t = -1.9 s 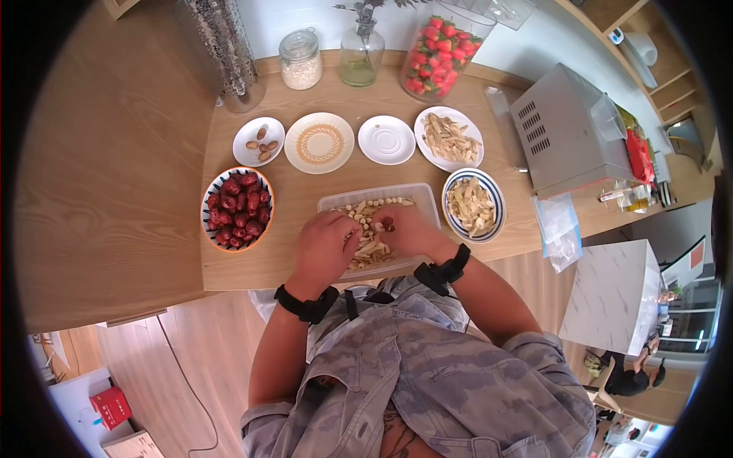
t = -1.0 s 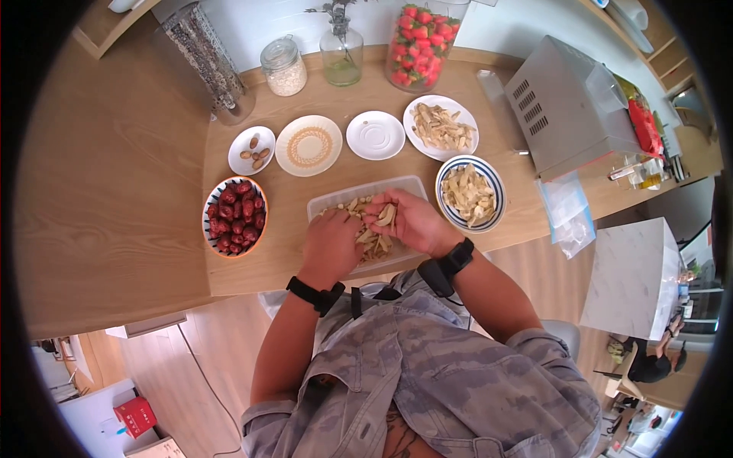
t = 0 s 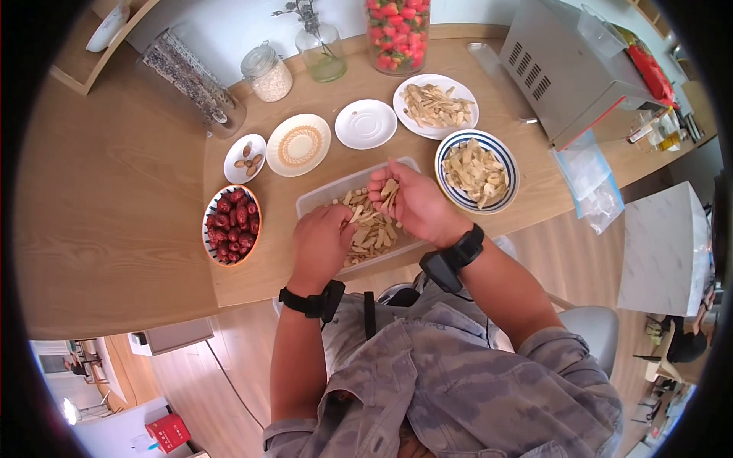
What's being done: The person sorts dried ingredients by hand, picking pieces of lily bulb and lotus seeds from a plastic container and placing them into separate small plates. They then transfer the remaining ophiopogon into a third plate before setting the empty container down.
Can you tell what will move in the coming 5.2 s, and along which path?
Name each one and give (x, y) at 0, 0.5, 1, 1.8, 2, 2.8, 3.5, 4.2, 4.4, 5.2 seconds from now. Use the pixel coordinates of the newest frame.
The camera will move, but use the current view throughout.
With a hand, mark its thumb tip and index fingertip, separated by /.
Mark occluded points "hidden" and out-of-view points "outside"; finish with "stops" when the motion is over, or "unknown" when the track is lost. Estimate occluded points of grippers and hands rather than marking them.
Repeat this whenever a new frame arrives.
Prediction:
left hand: (353, 227)/(346, 220) (373, 205)/(363, 200) (373, 230)/(375, 223) (359, 216)/(360, 213) (366, 224)/(367, 219) (354, 184)/(352, 184) (362, 207)/(354, 204) (346, 240)/(342, 238) (344, 235)/(343, 233) (359, 205)/(357, 200)
right hand: (392, 160)/(375, 176) (378, 164)/(367, 189) (394, 157)/(389, 178) (396, 157)/(389, 179) (396, 157)/(390, 178) (370, 180)/(368, 187) (371, 181)/(373, 185) (369, 185)/(373, 188) (369, 187)/(373, 189) (365, 198)/(366, 194)

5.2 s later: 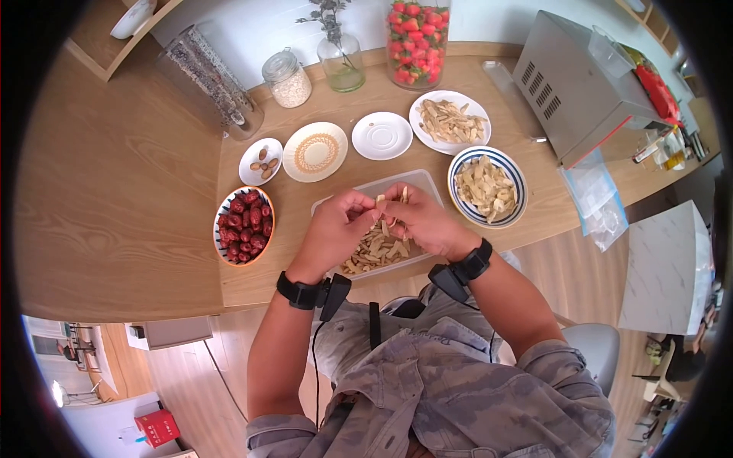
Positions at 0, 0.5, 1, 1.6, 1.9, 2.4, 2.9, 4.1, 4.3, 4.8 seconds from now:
handful of pale dried slices: (400, 210) (476, 176) hidden hidden hidden hidden hidden hidden hidden hidden
pinch of pale dried slices: hidden hidden hidden hidden hidden hidden hidden (376, 230) (391, 225) (484, 176)
left hand: (374, 213)/(372, 209) (317, 204)/(310, 198) (318, 212)/(323, 207) stops
right hand: (381, 207)/(381, 203) (459, 167)/(461, 165) (497, 149)/(497, 160) (493, 153)/(496, 159) (411, 212)/(407, 199) (386, 225)/(378, 221) (389, 230)/(391, 227) (372, 233)/(377, 227) (389, 225)/(387, 217) (490, 175)/(492, 166)

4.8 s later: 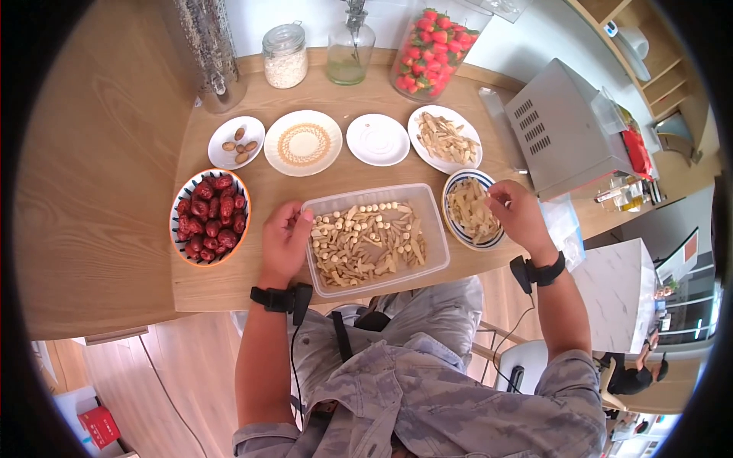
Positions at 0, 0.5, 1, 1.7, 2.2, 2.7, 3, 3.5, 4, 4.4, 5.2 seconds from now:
pale dried slice: hidden hidden hidden hidden hidden (338, 221) (380, 219) hidden hidden hidden hidden
pale dried slice: hidden hidden hidden hidden hidden hidden hidden hidden hidden (322, 238) (461, 194)
right hand: (489, 201)/(491, 193) (392, 222)/(392, 219) (374, 219)/(371, 211) (355, 216)/(353, 211) (344, 208)/(337, 211) (338, 209)/(334, 217) (386, 206)/(376, 213) (460, 195)/(459, 190) (319, 235)/(317, 225) (319, 228)/(325, 223) (471, 193)/(468, 185)

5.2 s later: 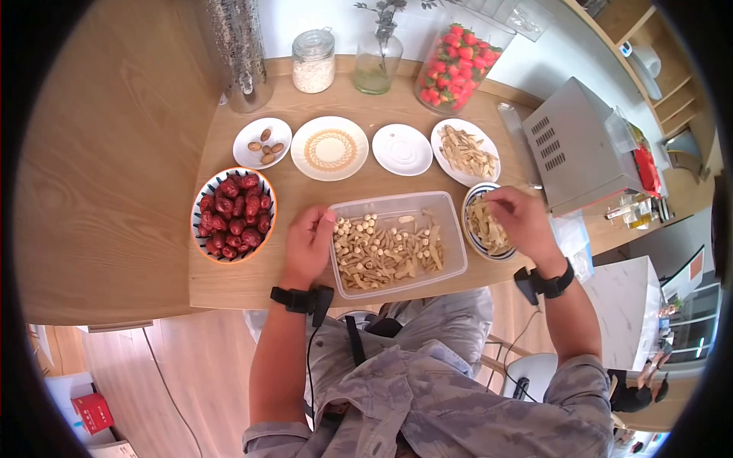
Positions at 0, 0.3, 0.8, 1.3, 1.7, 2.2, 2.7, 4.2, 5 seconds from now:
right hand: (491, 206)/(488, 199) (386, 223)/(379, 221) (364, 230)/(358, 225) (360, 233)/(353, 223) (363, 233)/(354, 220) (365, 238)/(356, 228) (374, 236)/(361, 223) (362, 239)/(355, 229) (337, 224)/(333, 222)

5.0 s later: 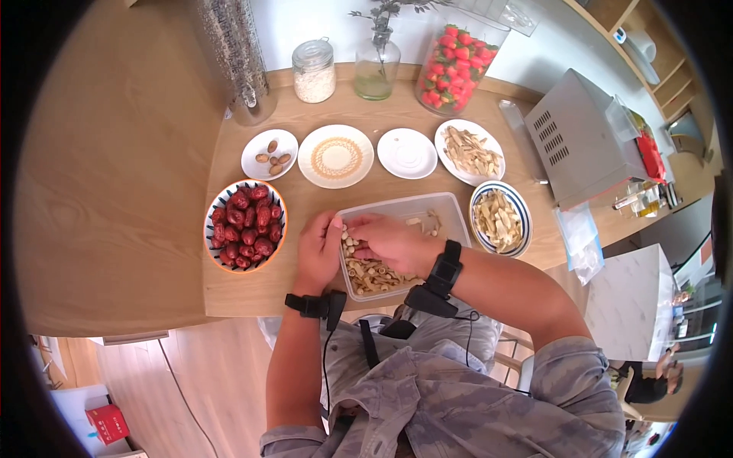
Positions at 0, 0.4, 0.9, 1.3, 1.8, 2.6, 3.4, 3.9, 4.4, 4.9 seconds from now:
handful of lotus seeds: (350, 243) (352, 243) (353, 249) (357, 246) (390, 228) (423, 151) (409, 148) (416, 158) stops
right hand: (346, 230)/(343, 228) (342, 225)/(340, 230) (342, 234)/(343, 236) (347, 238)/(347, 235) (388, 201)/(375, 217) (417, 140)/(416, 140) (421, 142)/(418, 144) (383, 132)/(382, 134) (370, 145)/(375, 150) (350, 134)/(345, 132)

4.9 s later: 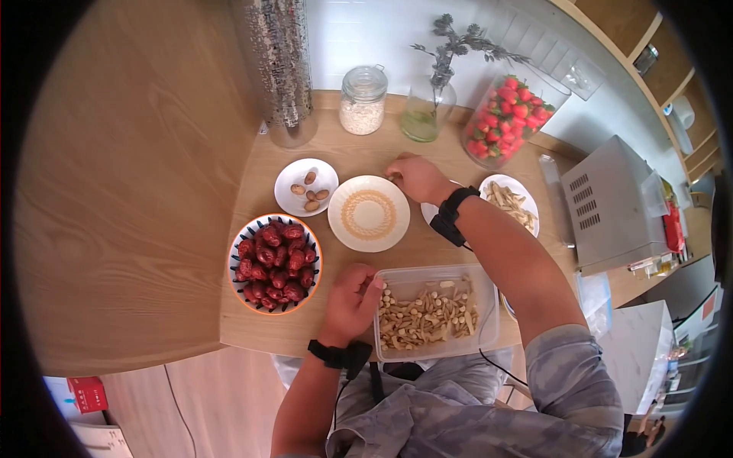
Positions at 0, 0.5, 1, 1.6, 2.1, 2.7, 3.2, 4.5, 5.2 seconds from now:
cream plate with orange ring pattern: (369, 213) (368, 215) (379, 208) stops
left hand: (380, 281)/(375, 280) (380, 280)/(377, 279) (380, 278)/(377, 280) (378, 278)/(378, 278) (372, 273)/(373, 276) (369, 304)/(366, 300) unknown
right hand: (394, 179)/(389, 175) (437, 188)/(439, 187) (407, 190)/(420, 192) (456, 192)/(450, 197) (500, 327)/(496, 329) (494, 338)/(495, 337) (491, 340)/(492, 338) stops

